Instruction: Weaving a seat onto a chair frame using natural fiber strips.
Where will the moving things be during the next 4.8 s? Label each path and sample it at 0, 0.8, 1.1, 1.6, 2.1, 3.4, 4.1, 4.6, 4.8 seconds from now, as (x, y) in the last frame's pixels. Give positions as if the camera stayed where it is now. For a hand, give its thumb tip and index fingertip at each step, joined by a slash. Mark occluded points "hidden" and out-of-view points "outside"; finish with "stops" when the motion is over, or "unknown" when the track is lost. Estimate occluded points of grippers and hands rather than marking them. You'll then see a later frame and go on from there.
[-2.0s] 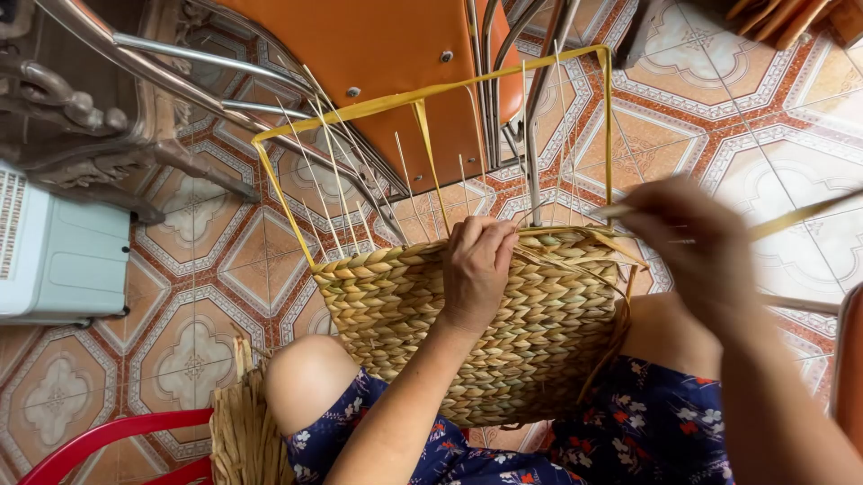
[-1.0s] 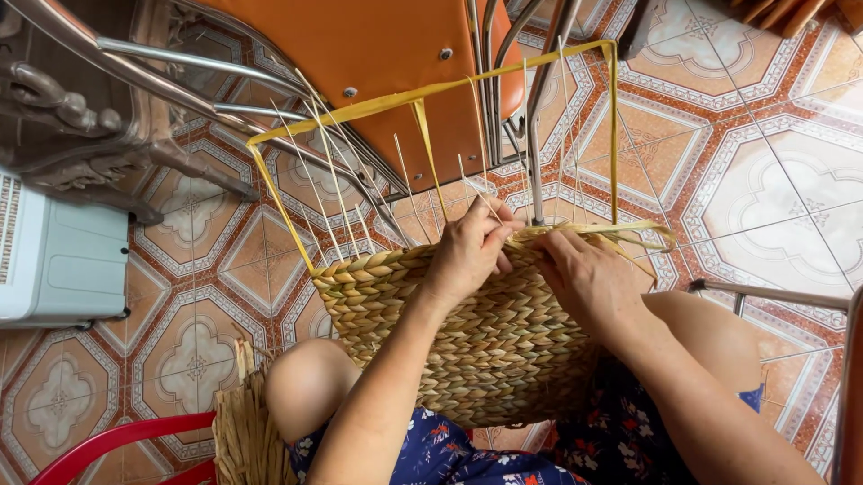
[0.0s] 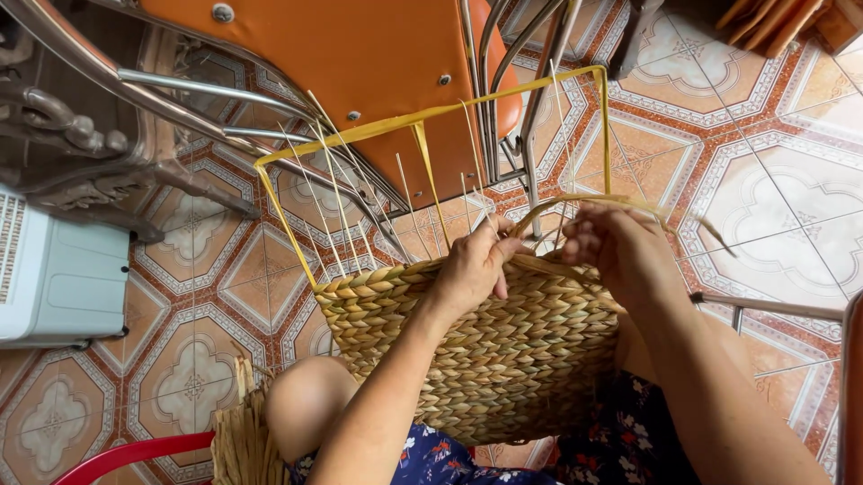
tan fiber weaving strand: (607, 201) (596, 171) (596, 252) (578, 248) (618, 208) (608, 239) (610, 213) (638, 220) (590, 257)
left hand: (515, 241)/(517, 235) (536, 242)/(532, 241) (533, 244)/(535, 235) (529, 228)/(523, 222) (537, 244)/(532, 239) (556, 232)/(549, 218) (552, 240)/(553, 230) (560, 227)/(564, 229) (559, 233)/(570, 229)
right hand: (581, 209)/(570, 228) (633, 225)/(638, 189) (592, 241)/(602, 234) (571, 286)/(566, 269) (568, 243)/(565, 230) (575, 281)/(589, 263) (577, 241)/(585, 245) (601, 236)/(579, 240) (602, 251)/(613, 210)

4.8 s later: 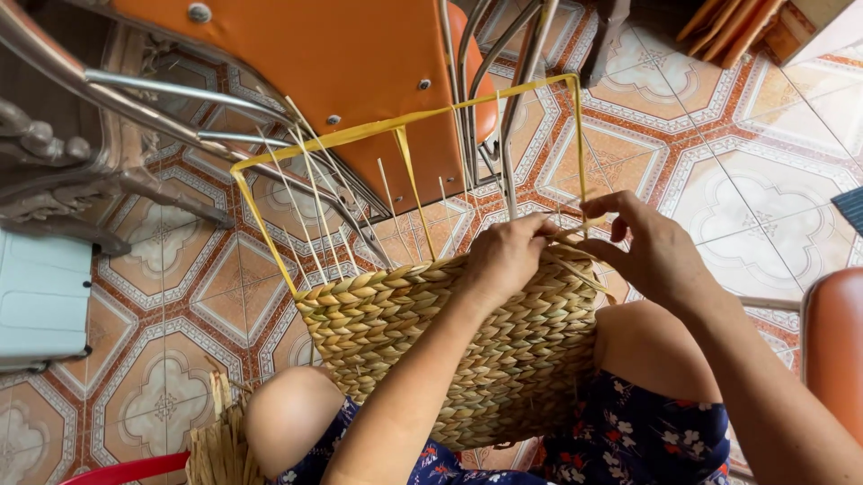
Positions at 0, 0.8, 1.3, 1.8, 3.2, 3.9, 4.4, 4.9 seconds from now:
tan fiber weaving strand: (573, 256) (574, 239) (587, 251) (605, 210) (584, 243) (592, 208) (575, 207) (633, 212)
left hand: (542, 233)/(552, 228) (564, 236)/(547, 210) (553, 232)/(550, 224) (551, 240)/(545, 234) (564, 239)/(555, 214) (572, 232)/(565, 240) (559, 225)/(548, 245) (570, 227)/(572, 233)
right hand: (585, 250)/(594, 210) (580, 276)/(593, 253) (603, 264)/(603, 251) (577, 237)/(577, 231) (580, 278)/(605, 258) (612, 220)/(613, 226) (598, 218)/(589, 214) (577, 210)/(573, 214)

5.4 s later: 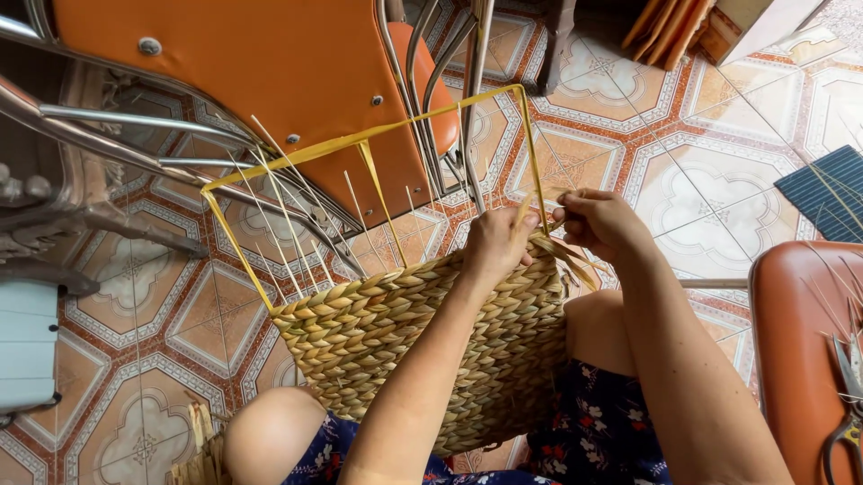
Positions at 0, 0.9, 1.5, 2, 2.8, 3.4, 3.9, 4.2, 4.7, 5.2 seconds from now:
tan fiber weaving strand: (550, 199) (630, 181) (608, 219) (596, 238) (602, 260) (566, 226) (522, 171) (526, 160) (515, 225) (471, 194)
left hand: (534, 218)/(533, 227) (559, 227)/(556, 220) (535, 216)/(539, 214) (516, 218)/(516, 197) (526, 254)/(511, 225) (500, 346)/(506, 317) (502, 194)/(497, 167) (508, 233)/(507, 220) (544, 260)/(537, 249) (511, 239)/(499, 231)
right hand: (569, 195)/(561, 202) (683, 173)/(665, 147) (563, 222)/(559, 214) (541, 225)/(535, 219) (547, 234)/(536, 207) (522, 217)/(515, 216) (529, 211)/(529, 207) (527, 212)/(528, 206) (522, 221)/(516, 210) (532, 222)/(532, 215)

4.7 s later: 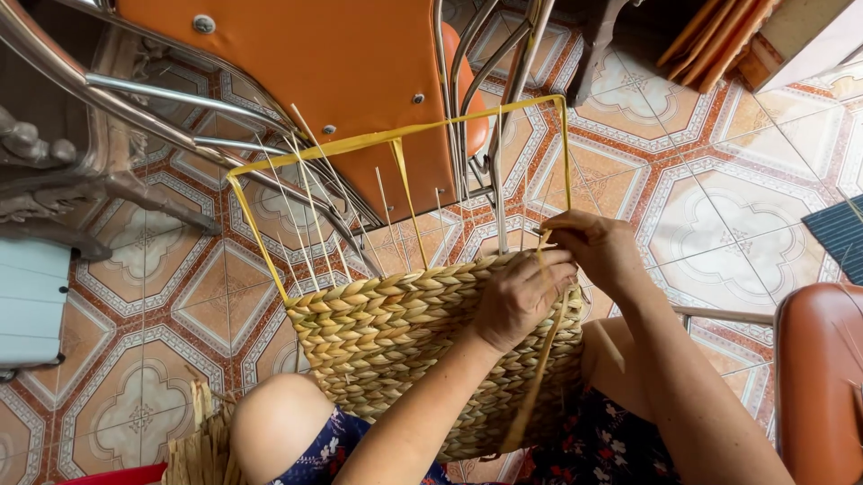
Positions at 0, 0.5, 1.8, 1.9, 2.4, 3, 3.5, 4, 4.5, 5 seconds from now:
woven fiber panel on yellow frame: (431, 306) (437, 302) hidden hidden hidden (480, 288) (428, 302) (426, 301) (429, 307) (426, 312)
tan fiber weaving strand: (545, 238) (504, 204) hidden hidden hidden (554, 364) (527, 350) (543, 342) (488, 271) (436, 203)
long dried fiber strip: hidden hidden (213, 480) outside outside (164, 338) (401, 332) (401, 325) (394, 358) (390, 364)
left hand: (576, 275)/(569, 264) (539, 251)/(528, 242) (240, 434)/(238, 440) (183, 441)/(184, 436) (168, 426)/(176, 428) (170, 348)/(163, 344) (555, 245)/(548, 242) (558, 244)/(547, 244) (544, 271)/(543, 246) (546, 266)/(525, 250)

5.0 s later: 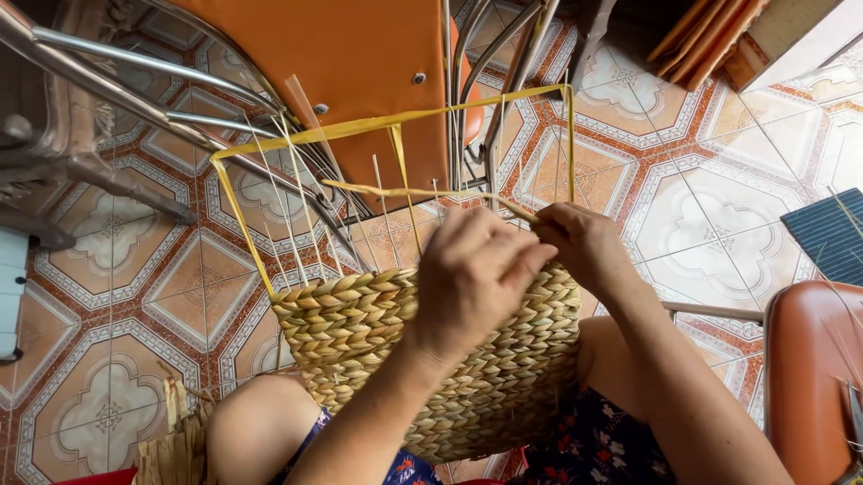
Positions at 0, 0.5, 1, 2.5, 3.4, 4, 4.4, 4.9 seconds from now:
tan fiber weaving strand: (431, 193) (530, 213) hidden (506, 303) (474, 225) (454, 175) (486, 154) (434, 192)
long dried fiber strip: (384, 353) (374, 368) (372, 379) (470, 319) (422, 325) (348, 286) (383, 324) (393, 334)
left hand: (544, 254)/(523, 238) (540, 245)/(543, 246) (522, 260)/(520, 235) (486, 249)/(500, 247) (497, 251)/(491, 235) (502, 249)/(493, 238) (506, 248)/(505, 245) (473, 229)/(478, 228)
right hand: (539, 232)/(539, 222) (549, 232)/(544, 228) (544, 228)/(547, 223) (521, 235)/(517, 226) (546, 213)/(540, 209) (513, 234)/(515, 231) (516, 229)/(513, 232) (511, 242)/(508, 233)

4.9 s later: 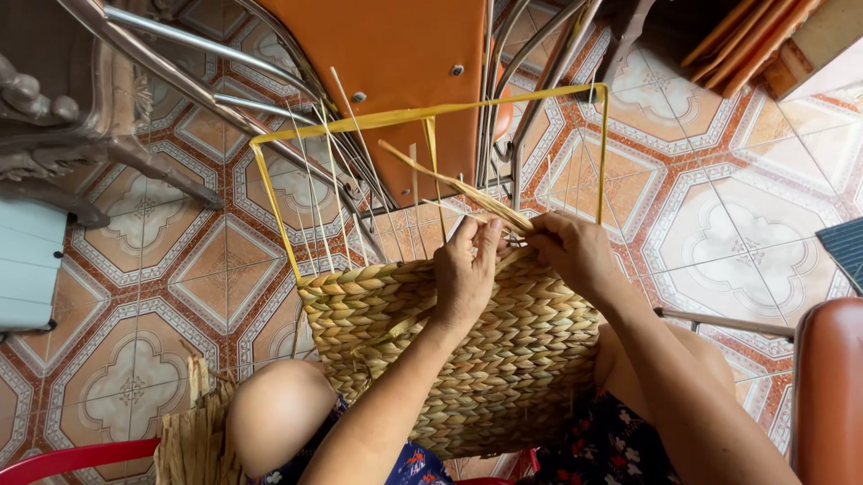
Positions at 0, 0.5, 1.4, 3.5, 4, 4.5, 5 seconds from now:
tan fiber weaving strand: (458, 186) (469, 206) (492, 251) hidden hidden (491, 257) (463, 277)
long dried fiber strip: (411, 323) hidden hidden hidden hidden (427, 257) (422, 267)
long dried fiber strip: hidden hidden hidden hidden (218, 478) (141, 477) (322, 310)
left hand: (496, 223)/(501, 224) (517, 250)/(506, 217) (479, 260)/(471, 249) (209, 446)/(213, 442) (205, 435)/(208, 432) (92, 404)/(93, 394) (343, 314)/(337, 276)
right hand: (533, 239)/(531, 230) (527, 242)/(523, 240) (516, 257)/(508, 234) unknown

